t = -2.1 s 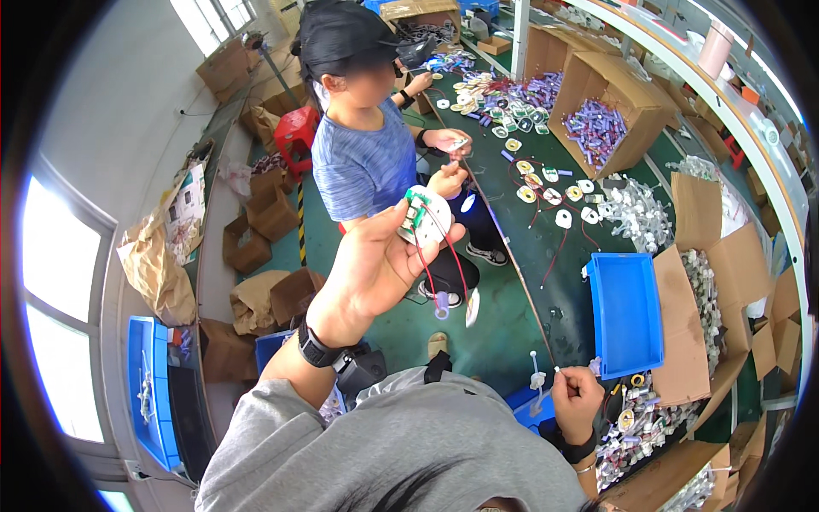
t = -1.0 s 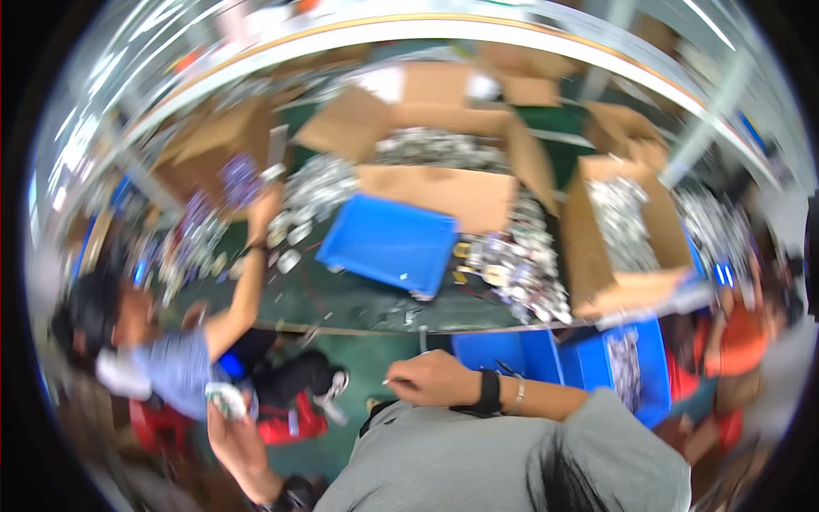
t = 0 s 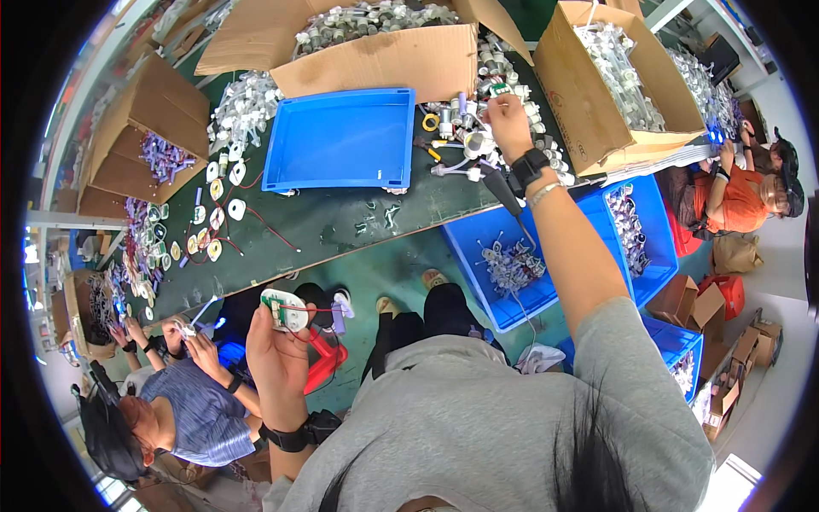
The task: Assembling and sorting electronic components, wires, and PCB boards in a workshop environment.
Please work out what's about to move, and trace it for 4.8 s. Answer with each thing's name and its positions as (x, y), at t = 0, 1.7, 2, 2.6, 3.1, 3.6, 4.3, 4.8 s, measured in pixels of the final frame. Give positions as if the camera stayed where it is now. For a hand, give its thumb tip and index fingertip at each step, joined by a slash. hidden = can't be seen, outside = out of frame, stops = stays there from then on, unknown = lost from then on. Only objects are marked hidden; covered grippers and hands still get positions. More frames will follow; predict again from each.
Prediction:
white housing with green circuit board, red wires and battery: (284, 311) (537, 400) (583, 399) (622, 363) (637, 361) (660, 374) (664, 387) (664, 393)
left hand: (259, 311)/(275, 295) (547, 385)/(542, 385) (598, 393)/(591, 392) (637, 355)/(632, 360) (649, 355)/(643, 358) (671, 368)/(665, 370) (673, 382)/(668, 385) (673, 389)/(668, 392)
right hand: (489, 102)/(497, 100) (529, 433)/(534, 419) (542, 434)/(542, 425) (547, 442)/(544, 435) (568, 437)/(562, 432) (592, 447)/(587, 444) (612, 466)/(612, 462) outside/(658, 506)

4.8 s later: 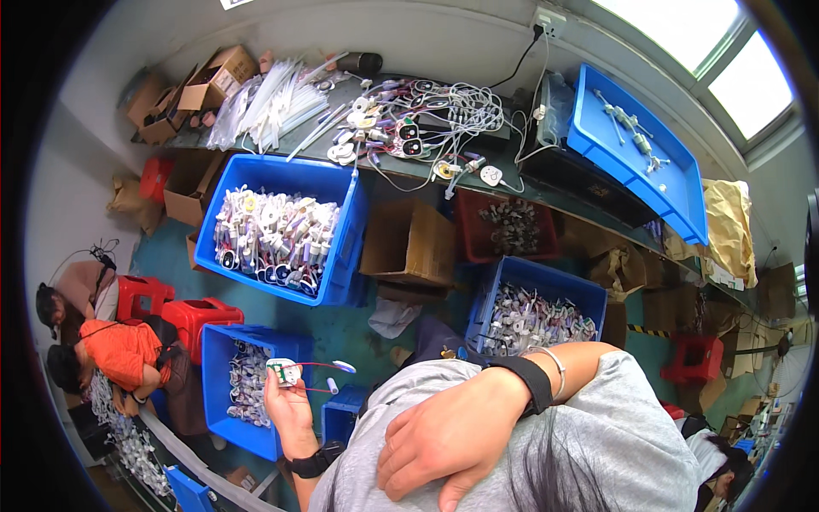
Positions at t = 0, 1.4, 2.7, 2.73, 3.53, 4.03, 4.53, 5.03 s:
white housing with green circuit board, red wires and battery: (284, 372) (349, 255) (360, 266) (360, 266) (359, 269) (360, 279) (368, 257) (377, 211)
white charging cable: hidden (469, 105) (451, 125) (450, 124) (463, 160) (461, 158) (471, 148) (459, 152)
left hand: (268, 370)/(277, 364) (332, 250)/(338, 251) (344, 262)/(350, 263) (343, 263)/(350, 264) (343, 265)/(350, 266) (344, 274)/(351, 276) (351, 252)/(358, 254) (363, 206)/(369, 210)
right hand: outside/(410, 505) (471, 153)/(469, 142) (451, 125)/(450, 116) (454, 124)/(454, 115) (466, 165)/(465, 158) (459, 159)/(457, 163) (467, 142)/(464, 148) (461, 153)/(454, 149)

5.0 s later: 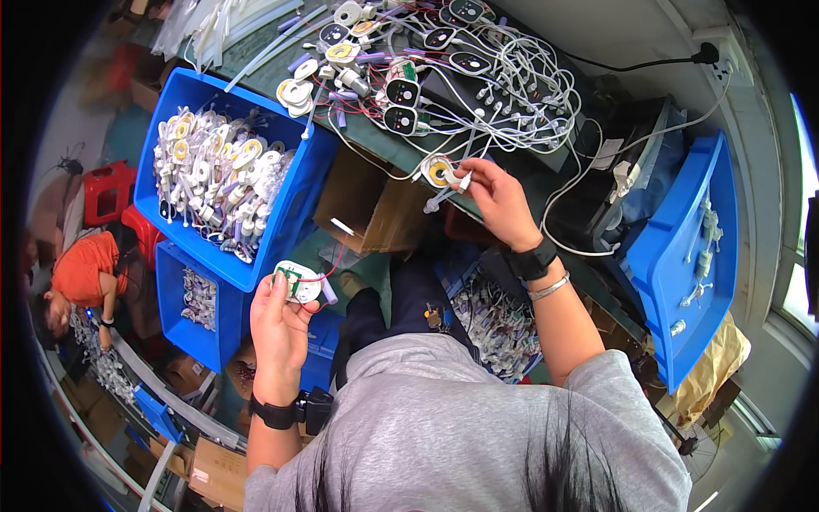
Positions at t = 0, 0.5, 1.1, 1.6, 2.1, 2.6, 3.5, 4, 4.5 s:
white housing with green circuit board, red wires and battery: (297, 282) (365, 224) (428, 163) (425, 166) (432, 170) (438, 170) (445, 169) (453, 173) (473, 147)
white charging cable: (467, 178) (479, 139) (462, 145) (450, 151) (456, 152) (458, 150) (468, 152) (472, 147) (482, 117)
left hand: (275, 274)/(287, 273) (337, 211)/(356, 209) (421, 144)/(423, 152) (435, 178)/(425, 157) (434, 182)/(432, 156) (439, 183)/(443, 150) (451, 185)/(448, 155) (460, 195)/(445, 154) (461, 223)/(459, 188)
right hand: (471, 177)/(462, 162) (475, 151)/(480, 143) (469, 150)/(466, 142) (460, 154)/(460, 153) (466, 155)/(464, 153) (465, 161)/(465, 158) (476, 153)/(474, 155) (473, 165)/(466, 157) (496, 138)/(491, 129)

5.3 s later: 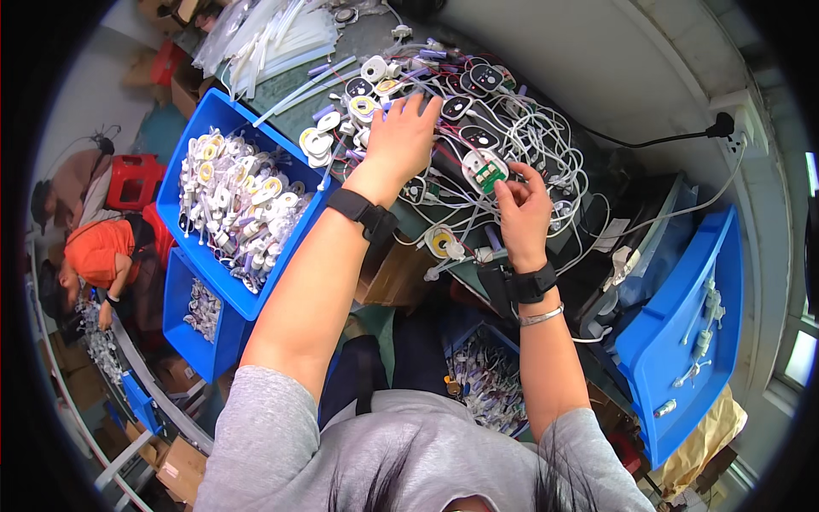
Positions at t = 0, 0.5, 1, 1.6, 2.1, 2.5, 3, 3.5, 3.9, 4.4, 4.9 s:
white housing with green circuit board, red wires and battery: (485, 170) (492, 173) (434, 182) hidden hidden hidden hidden hidden hidden hidden hidden
left hand: (426, 131)/(437, 99) (365, 267)/(359, 242) (348, 378)/(342, 361) (298, 449)/(293, 442) (332, 473)/(331, 470) (385, 484)/(387, 481) (404, 506)/(408, 503) (419, 506)/(423, 502) (434, 505)/(441, 502) outside (409, 492)/(415, 487)
right hand: (498, 183)/(509, 168) (508, 184)/(518, 172) (422, 297)/(423, 284) (322, 429)/(321, 421) (281, 429)/(279, 422) outside outside outside outside outside outside

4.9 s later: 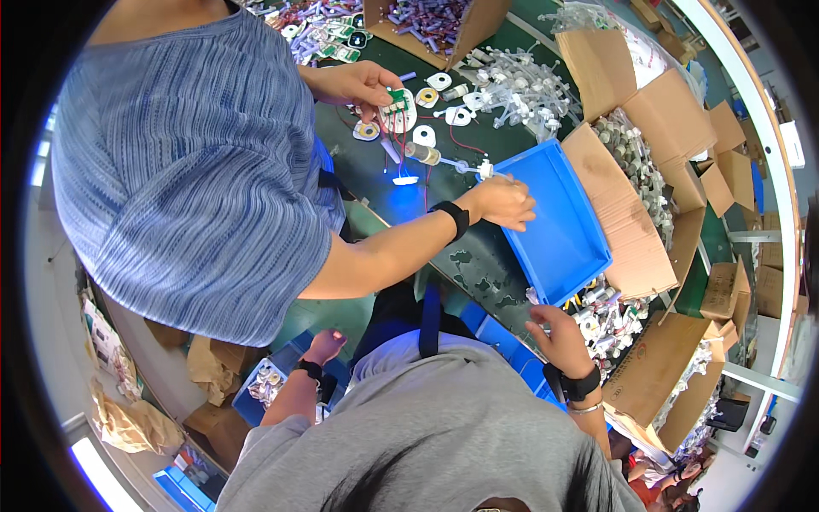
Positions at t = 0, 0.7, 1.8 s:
left hand: (345, 342)/(340, 341) (334, 326)/(330, 325) (336, 321)/(332, 322)
right hand: (530, 325)/(535, 312) (516, 326)/(521, 312) (505, 332)/(508, 320)

